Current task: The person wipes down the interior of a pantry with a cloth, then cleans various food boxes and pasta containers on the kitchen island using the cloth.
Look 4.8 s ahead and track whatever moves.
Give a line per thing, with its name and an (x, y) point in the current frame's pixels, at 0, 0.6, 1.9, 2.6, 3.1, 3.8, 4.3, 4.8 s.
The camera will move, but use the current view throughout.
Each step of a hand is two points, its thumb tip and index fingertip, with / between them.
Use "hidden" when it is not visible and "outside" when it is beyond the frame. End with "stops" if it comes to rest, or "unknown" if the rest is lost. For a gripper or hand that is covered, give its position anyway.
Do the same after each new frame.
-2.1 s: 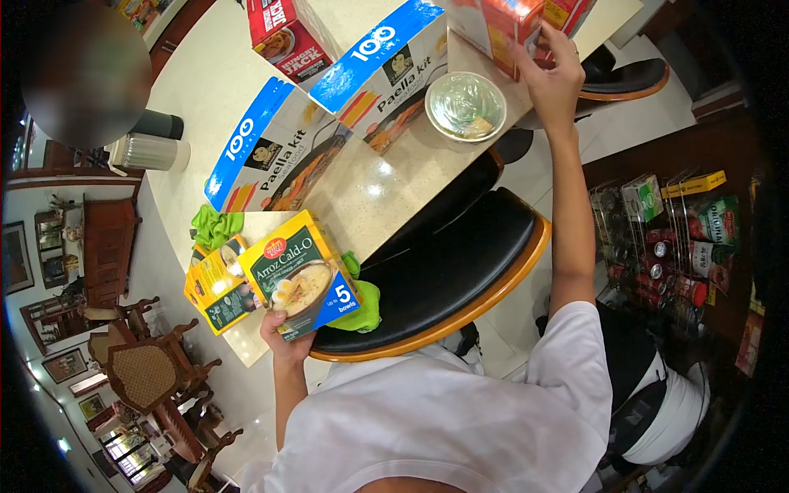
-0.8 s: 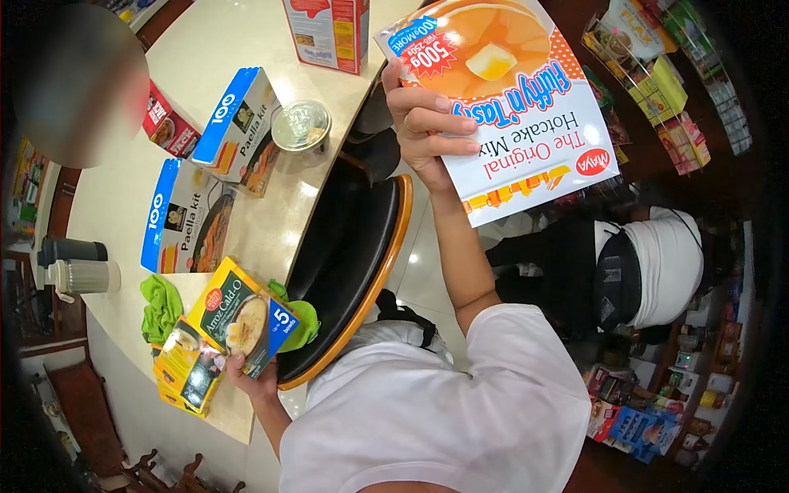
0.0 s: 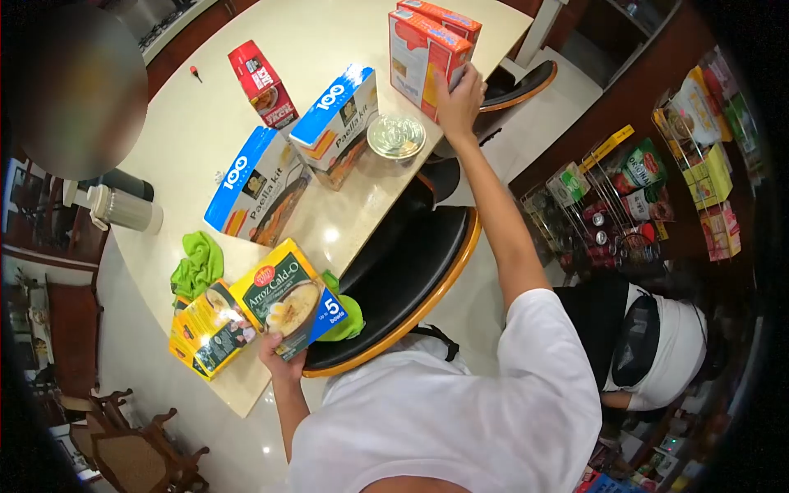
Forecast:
yellow Arroz Caldo box: (288, 298) (347, 247) (293, 292) (344, 201) (344, 186) stops
yellow Arroz Caldo box: (212, 329) (212, 329) (212, 329) (212, 329) (212, 329) (208, 348) (221, 377) (236, 351)
green microfiber cloth: (341, 313) (445, 235) (353, 338) (466, 252) (389, 286) (250, 292) (229, 298) (232, 317)
left hand: (277, 335)/(282, 301) (305, 282)/(337, 235) (302, 337)/(316, 305) (329, 243)/(317, 235) (258, 325)/(225, 302) (185, 376)/(171, 353) (210, 351)/(224, 308) (216, 343)/(251, 310)
right hand: (437, 74)/(466, 63) (481, 289)/(479, 273) (362, 369)/(381, 341) (476, 283)/(485, 262) (376, 293)/(377, 270) (232, 295)/(226, 297) (211, 339)/(206, 304) (235, 403)/(231, 385)

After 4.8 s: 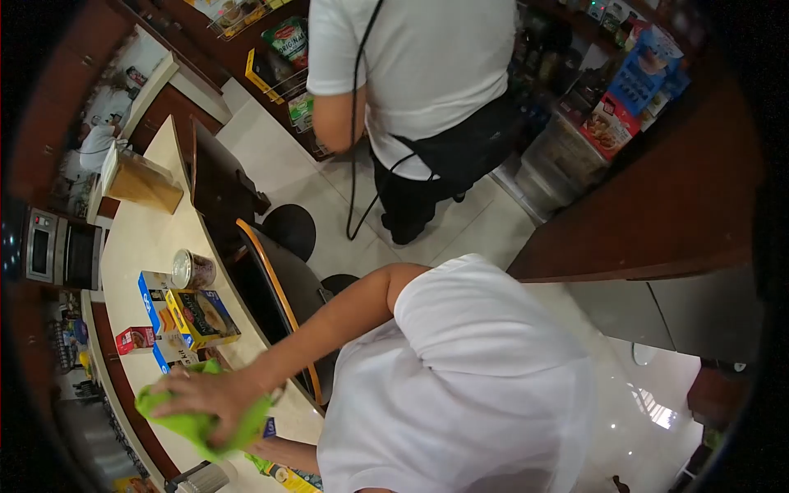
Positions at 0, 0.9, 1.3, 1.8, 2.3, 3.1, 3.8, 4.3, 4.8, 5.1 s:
yellow Arroz Caldo box: (253, 438) (249, 437) (200, 446) (257, 426) (201, 392) (225, 381) stops
yellow Arroz Caldo box: (291, 478) (291, 478) (291, 478) (291, 478) (291, 478) (291, 478) (310, 472) (306, 480) outside outside
green microfiber cloth: (197, 413) (174, 409) (214, 415) (222, 374) (263, 364) (276, 436) (259, 473) (263, 491) (293, 478) (279, 483)
left hand: (210, 434)/(204, 402) (229, 415)/(239, 393) (216, 405)/(224, 376) (222, 391)/(232, 362) (203, 437)/(205, 434) (289, 461)/(273, 461) (320, 489)/outside (325, 490)/outside outside outside
right hand: (218, 443)/(164, 412) (191, 411)/(166, 402) (278, 426)/(211, 424) (205, 372)/(204, 376) (243, 345)/(246, 357) (263, 440)/(264, 442) (282, 465)/(269, 465) (277, 488)/(266, 484) (334, 485)/(327, 480) outside/(272, 488)

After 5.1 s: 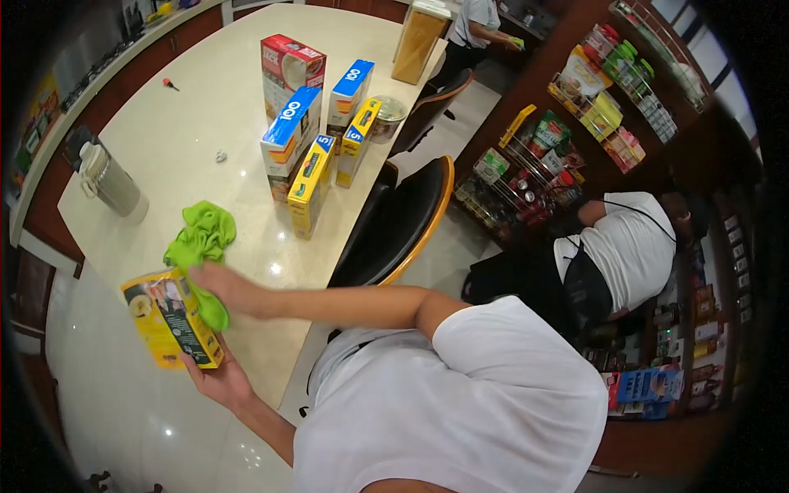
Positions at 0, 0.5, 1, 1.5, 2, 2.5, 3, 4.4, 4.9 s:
yellow Arroz Caldo box: (173, 320) (215, 275) (201, 293) (237, 328) (259, 211) stops
green microfiber cloth: (203, 296) (224, 242) (219, 222) (314, 293) (426, 231) (488, 130) (460, 141) (283, 370) (112, 370)
clear container of penne pasta: hidden hidden (415, 61) (415, 61) (415, 61) (415, 61) (414, 53) (114, 340) (153, 337)
left hand: (180, 353)/(178, 332) (222, 315)/(234, 296) (237, 309)/(256, 281) (210, 349)/(192, 316) (260, 204)/(229, 187) (435, 167)/(422, 137) (447, 110)/(447, 122) (181, 384)/(150, 317) (165, 409)/(145, 336)
right hand: (188, 307)/(181, 287) (209, 247)/(207, 251) (238, 286)/(221, 271) (299, 273)/(285, 282) (443, 220)/(420, 219) (500, 133)/(486, 115) (406, 69)/(431, 52) (268, 324)/(244, 336) (160, 371)/(126, 346)

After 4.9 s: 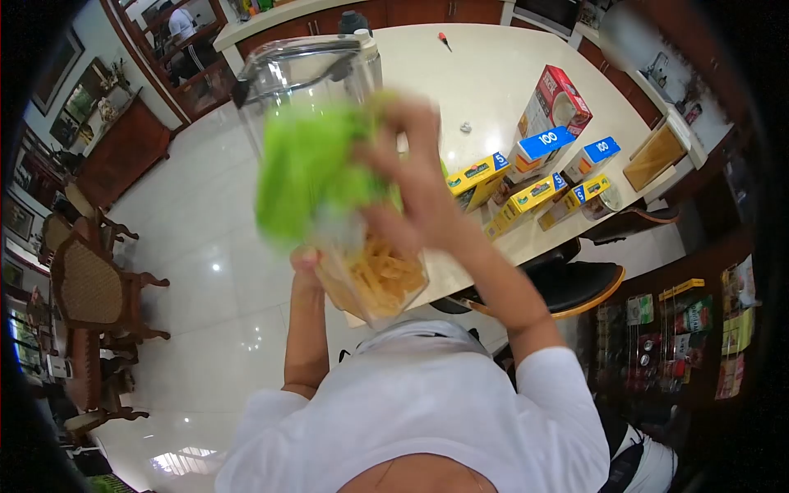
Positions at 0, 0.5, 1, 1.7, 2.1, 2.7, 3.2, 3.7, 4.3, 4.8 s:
green microfiber cloth: (318, 170) (343, 122) (420, 79) (324, 174) (336, 215) (406, 211) (400, 182) (490, 223) (410, 232) (420, 256)
clear container of penne pasta: (339, 191) (354, 189) (353, 179) (377, 219) (381, 239) (405, 244) (357, 221) (399, 237) (319, 209) (300, 191)
left hand: (299, 238)/(330, 185) (333, 229)/(344, 195) (373, 247)/(327, 200) (377, 284)/(334, 228) (380, 294)/(339, 238) (382, 318)/(354, 243) (373, 298)/(366, 232) (379, 276)/(332, 229) (360, 292)/(337, 210) (382, 218)/(328, 183)
right hand: (356, 207)/(353, 168) (359, 181)/(347, 144) (439, 137)/(413, 127) (318, 197)/(299, 149) (306, 231)/(294, 173) (436, 217)/(411, 204) (389, 156)/(395, 96) (485, 231)/(469, 192) (402, 238)/(406, 185) (428, 234)/(399, 220)

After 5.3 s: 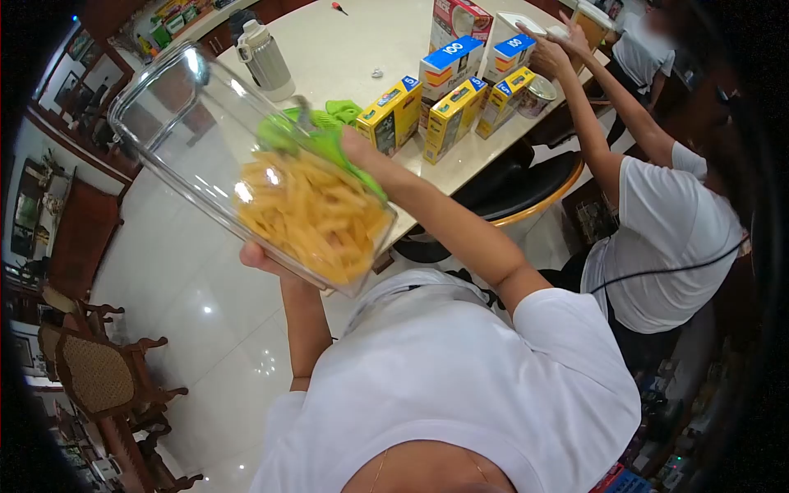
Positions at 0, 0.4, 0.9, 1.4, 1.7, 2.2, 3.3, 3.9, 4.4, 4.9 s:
yellow Arroz Caldo box: (391, 117) (391, 117) (399, 110) (436, 115) (454, 85) (452, 92) stops
green microfiber cloth: (323, 150) (419, 184) (403, 199) (417, 204) (457, 165) (390, 106) (614, 99) (591, 57) (592, 68) (592, 78)
clear container of penne pasta: (253, 173) (284, 171) (296, 180) (306, 189) (311, 193) (331, 146) (376, 36) (396, 27) stops
white-lidded spaghetti container: (588, 27) (588, 27) (588, 27) (588, 27) (588, 27) (588, 27) (588, 27) (588, 27) (585, 37) (586, 46)
left hand: (241, 244)/(269, 168) (296, 257)/(306, 191) unknown
right hand: (315, 134)/(305, 147) (404, 147)/(396, 154) (372, 172)/(367, 161) (403, 160)/(403, 152) (435, 127)/(428, 116) (404, 102)/(368, 99) (626, 58)/(625, 57) (594, 29)/(607, 26) (589, 35)/(608, 36) (590, 43)/(607, 43)

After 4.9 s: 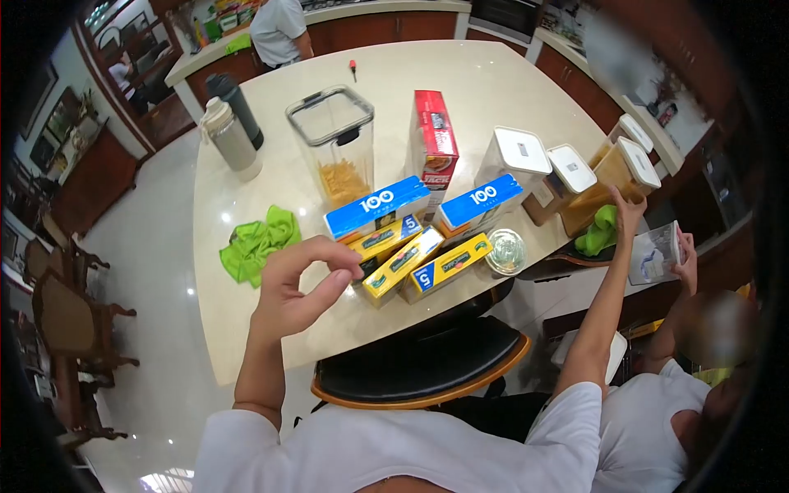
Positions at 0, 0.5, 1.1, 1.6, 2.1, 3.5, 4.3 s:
green microfiber cloth: (599, 232) (666, 245) (216, 312) (357, 126) (377, 98) (333, 101) (231, 229)
clear container of penne pasta: (337, 148) (337, 148) (329, 155) (322, 162) (303, 156) (303, 156) hidden
white-lidded spaghetti container: (608, 187) (682, 161) (198, 232) (212, 255) (247, 250) (252, 248) (259, 231)
left hand: (343, 275)/(353, 263) (300, 274)/(304, 260) (196, 331)/(181, 258) (226, 312)/(200, 274) (262, 307)/(228, 267) (284, 141)/(283, 86) (235, 285)/(163, 216)
right hand: (613, 187)/(637, 186) (699, 176)/(731, 177) (152, 242)/(181, 153) (339, 114)/(339, 108) (391, 36)/(387, 39) (322, 55)/(336, 50) (199, 189)/(225, 189)

